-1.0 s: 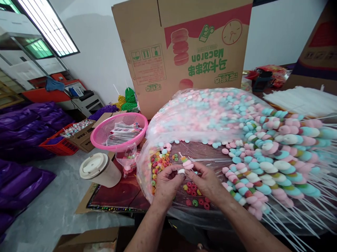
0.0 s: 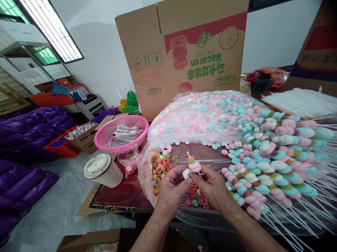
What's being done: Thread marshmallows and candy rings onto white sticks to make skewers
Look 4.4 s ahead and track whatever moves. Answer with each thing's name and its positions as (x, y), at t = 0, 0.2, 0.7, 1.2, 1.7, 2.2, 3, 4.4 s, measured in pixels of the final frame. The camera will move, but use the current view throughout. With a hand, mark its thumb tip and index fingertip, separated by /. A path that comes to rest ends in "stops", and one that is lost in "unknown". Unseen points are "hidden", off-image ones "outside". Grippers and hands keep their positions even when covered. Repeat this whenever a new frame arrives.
marshmallow skewer on white stick: (194, 166) (191, 170) (196, 183) (192, 182) (189, 186) (184, 181) (192, 182) (194, 175)
left hand: (192, 178)/(187, 168) (186, 174)/(181, 168) (183, 176)/(180, 168) (180, 176)/(179, 169) (176, 165)/(182, 169) (178, 166)/(180, 167) (184, 166)/(187, 171) (181, 162)/(182, 161)
right hand: (190, 172)/(187, 170) (192, 179)/(188, 181) (207, 193)/(201, 196) (204, 193)/(196, 192) (202, 197)/(193, 197) (191, 190)/(186, 193) (198, 195)/(190, 190) (200, 180)/(195, 185)

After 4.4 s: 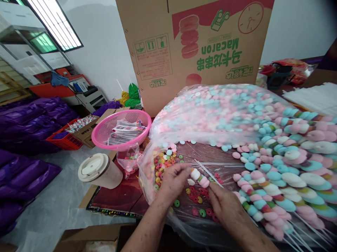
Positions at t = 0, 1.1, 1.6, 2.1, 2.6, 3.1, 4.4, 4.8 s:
marshmallow skewer on white stick: (203, 181) (201, 183) (197, 165) (176, 147) (171, 145) (192, 167) (217, 200) (218, 200)
pair of white marshmallows: (195, 174) (195, 174) (191, 160) (172, 144) (168, 140) (187, 161) (207, 191) (209, 192)
pink and blue marshmallow pair: hidden hidden hidden hidden (163, 155) hidden (189, 177) (192, 179)
left hand: (188, 166)/(190, 164) (191, 163)/(192, 165) (185, 154)/(185, 154) (171, 153)/(171, 150) (165, 157)/(166, 153) (190, 168)/(191, 166) (193, 179)/(189, 171) (194, 184)/(192, 173)
right hand: (210, 188)/(204, 192) (210, 192)/(203, 198) (200, 172)/(197, 177) (177, 150)/(177, 149) (168, 146)/(170, 144) (188, 172)/(186, 168) (230, 209)/(218, 209) (231, 210)/(222, 212)

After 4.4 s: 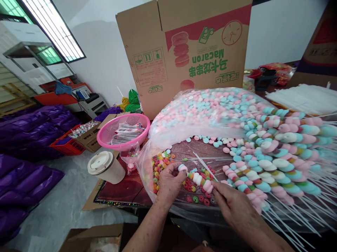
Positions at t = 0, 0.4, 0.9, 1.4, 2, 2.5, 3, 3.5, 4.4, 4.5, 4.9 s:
marshmallow skewer on white stick: (205, 185) (207, 186) (205, 184) (200, 186) (191, 185) (189, 180) (302, 137) hidden hidden hidden hidden
marshmallow skewer on white stick: hidden hidden hidden hidden hidden hidden hidden (200, 162) (214, 155) (203, 154) (173, 151)
pair of white marshmallows: (197, 178) (199, 180) (199, 179) (194, 180) (189, 181) (184, 173) hidden hidden hidden hidden hidden
pink and blue marshmallow pair: (183, 169) (186, 170) (189, 171) (184, 172) (186, 175) hidden hidden hidden hidden hidden hidden
left hand: (185, 170)/(183, 164) (187, 174)/(185, 165) (188, 178)/(192, 168) (184, 164)/(184, 164) (188, 166)/(190, 172) (183, 158)/(184, 166) (178, 160)/(177, 160) (168, 143)/(168, 141) unknown
right hand: (214, 190)/(206, 192) (216, 191)/(210, 196) (216, 193)/(209, 199) (210, 195)/(204, 201) (203, 197)/(194, 194) (202, 204)/(194, 193) (311, 160)/(304, 150) (208, 167)/(205, 168) (211, 158)/(208, 159) (197, 155)/(197, 158) (170, 155)/(173, 154)

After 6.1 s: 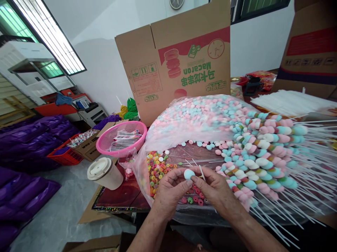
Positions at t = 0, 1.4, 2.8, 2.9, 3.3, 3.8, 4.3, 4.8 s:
marshmallow skewer on white stick: (202, 174) (191, 180) (190, 180) (191, 181) (193, 178) stops
blue and pink marshmallow pair: (189, 175) (179, 173) (193, 181) (193, 183) (194, 179) stops
left hand: (191, 181)/(190, 171) (183, 177)/(181, 170) (181, 171)/(181, 173) (180, 171)/(181, 173) (180, 172)/(182, 161) (173, 165)/(174, 164) (174, 166)/(175, 168) (178, 168)/(180, 168)
right hand: (191, 177)/(186, 173) (207, 190)/(196, 180) (202, 190)/(197, 193) (203, 191)/(198, 194) (200, 185)/(195, 189) stops

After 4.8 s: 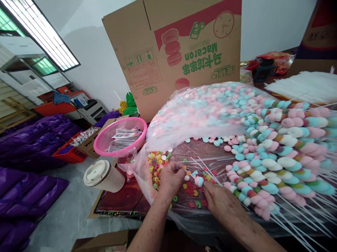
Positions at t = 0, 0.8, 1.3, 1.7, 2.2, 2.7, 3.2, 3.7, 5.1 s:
marshmallow skewer on white stick: (198, 181) (165, 150) (187, 160) (190, 164) (204, 174) (205, 180) (207, 192) (207, 194) (198, 195)
blue and pink marshmallow pair: (199, 181) (166, 150) (189, 161) (191, 165) (205, 176) (206, 181) (209, 193) (209, 196) (201, 195)
pair of white marshmallows: hidden hidden (170, 169) (176, 182) (192, 184) (188, 179) (185, 180) (186, 181) (190, 187)
left hand: (183, 170)/(184, 169) (162, 160)/(165, 155) (168, 172)/(173, 166) (180, 184)/(177, 179) (195, 189)/(192, 183) (191, 183)/(186, 175) (190, 186)/(184, 175) (189, 185)/(187, 178) (184, 173)/(192, 181)
right hand: (207, 188)/(204, 193) (164, 152)/(165, 148) (194, 165)/(187, 163) (192, 170)/(192, 172) (195, 181)/(193, 179) (205, 189)/(208, 195) (223, 204)/(217, 207) (224, 208)/(216, 208) (210, 202)/(203, 203)

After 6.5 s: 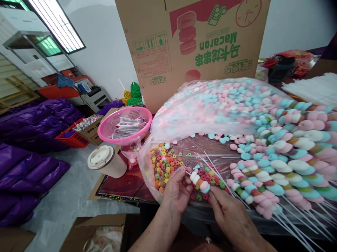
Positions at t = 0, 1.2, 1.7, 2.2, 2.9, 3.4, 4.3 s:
marshmallow skewer on white stick: (202, 185) (203, 187) (206, 180) (204, 179) (203, 176) (209, 173) (213, 165)
blue and pink marshmallow pair: (205, 187) (205, 189) (209, 183) (207, 183) (205, 180) (212, 177) (215, 169)
pair of white marshmallows: (195, 178) (196, 179) (200, 173) (199, 173) (199, 170) (205, 167) (210, 157)
left hand: (186, 169)/(186, 169) (190, 174)/(192, 169) (186, 161)/(188, 158) (191, 164)/(188, 165) (189, 157)/(195, 164) (180, 143)/(182, 144) (173, 151)/(175, 150)
right hand: (212, 193)/(208, 198) (215, 197)/(210, 204) (217, 188)/(214, 196) (215, 189)/(210, 196) (210, 186)/(206, 191) (215, 182)/(214, 190) (211, 178)/(215, 184)

